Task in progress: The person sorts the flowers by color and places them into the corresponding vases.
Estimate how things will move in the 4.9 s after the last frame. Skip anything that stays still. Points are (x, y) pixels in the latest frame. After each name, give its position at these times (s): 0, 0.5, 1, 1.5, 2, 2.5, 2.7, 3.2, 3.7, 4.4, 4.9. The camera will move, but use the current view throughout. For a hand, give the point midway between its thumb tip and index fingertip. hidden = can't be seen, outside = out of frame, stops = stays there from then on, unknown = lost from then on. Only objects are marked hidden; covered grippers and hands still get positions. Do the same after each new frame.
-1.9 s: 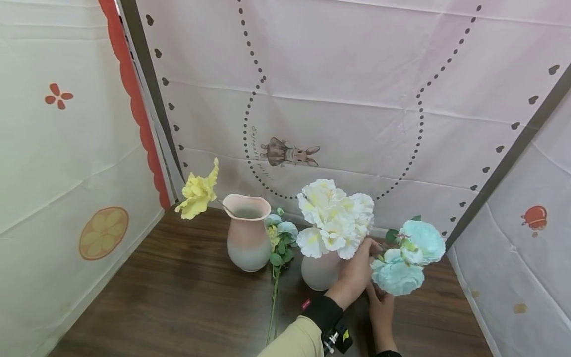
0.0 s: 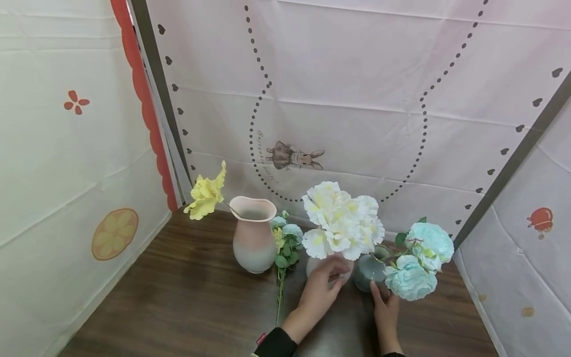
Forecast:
left hand: (335, 271) (313, 268) (282, 265) (260, 263) (240, 260) (227, 245) (228, 240) (238, 230) stops
right hand: (370, 274) (372, 272) (372, 273) (373, 273) (373, 273) (371, 273) (371, 273) (372, 273) (372, 273) (364, 288) (345, 284)

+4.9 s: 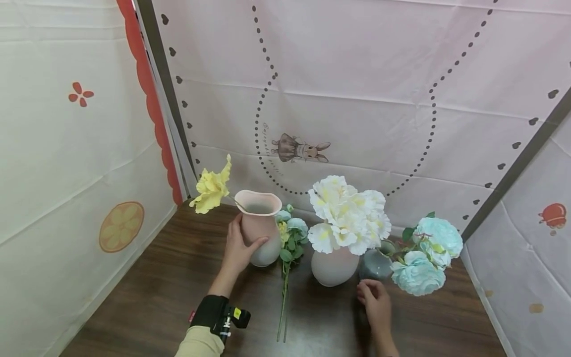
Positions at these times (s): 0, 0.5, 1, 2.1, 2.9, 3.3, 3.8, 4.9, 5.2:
light blue rose sprig: (292, 245) (292, 245) (292, 245) (292, 245) (291, 246) (292, 246) (293, 245) (301, 242) (301, 239)
right hand: (350, 279) (330, 279) (313, 284) (281, 275) (273, 275) (274, 279) (275, 279) (285, 284) (285, 286)

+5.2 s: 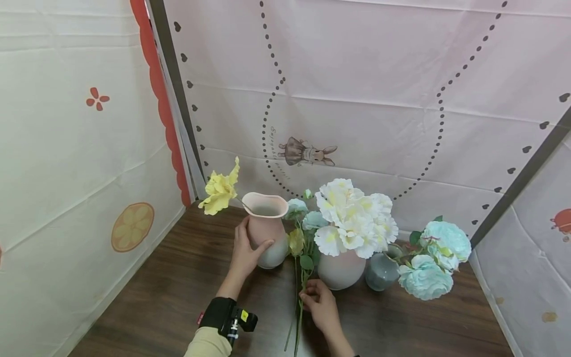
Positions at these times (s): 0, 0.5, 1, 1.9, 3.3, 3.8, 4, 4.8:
light blue rose sprig: (308, 241) (310, 237) (311, 230) (309, 225) (304, 212) (324, 206) (334, 202) (396, 197)
right hand: (291, 288) (292, 286) (294, 281) (287, 282) (285, 286) (297, 282) (303, 280) (343, 275)

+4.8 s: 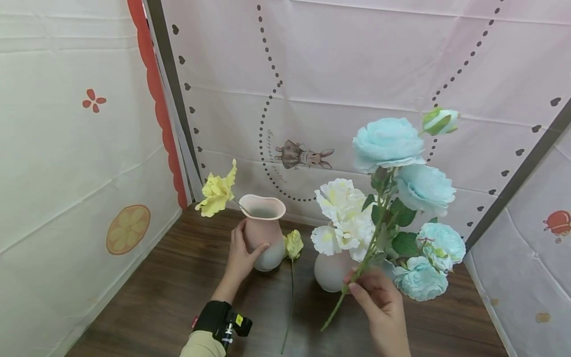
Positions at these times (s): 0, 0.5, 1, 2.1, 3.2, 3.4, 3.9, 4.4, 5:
light blue rose sprig: (392, 198) (430, 202) (451, 206) (451, 203) (448, 202) (452, 208) (452, 210) (471, 220) (457, 216)
right hand: (339, 277) (364, 276) (381, 271) (393, 253) (397, 244) (397, 244) (398, 246) (406, 240) (403, 237)

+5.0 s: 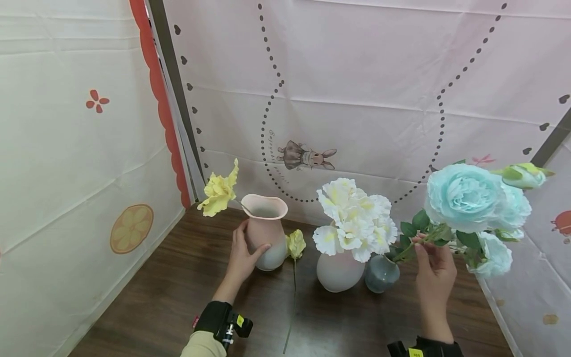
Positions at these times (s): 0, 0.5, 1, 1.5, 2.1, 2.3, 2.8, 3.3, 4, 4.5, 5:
light blue rose sprig: (462, 216) (440, 210) (434, 212) (428, 222) (415, 241) (418, 245) (418, 244) (405, 237) (404, 238) (400, 234) (400, 234)
right hand: (407, 237) (399, 241) (392, 246) (390, 244) (389, 252) (388, 256) (388, 254) (389, 257) (390, 258) (392, 257) (391, 262)

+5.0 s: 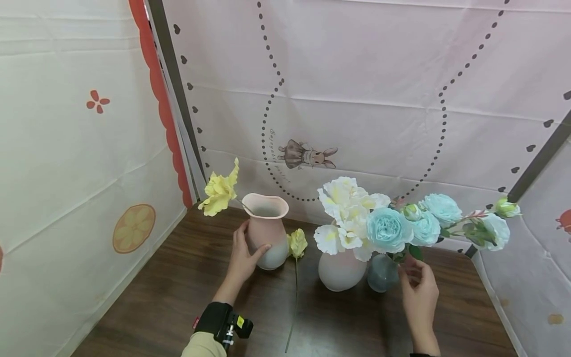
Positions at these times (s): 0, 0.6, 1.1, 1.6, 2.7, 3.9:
left hand: (248, 231) (248, 231) (248, 231) (247, 231) (247, 232) (259, 273)
right hand: (393, 261) (392, 264) (393, 266) (390, 266) (380, 266) (380, 267)

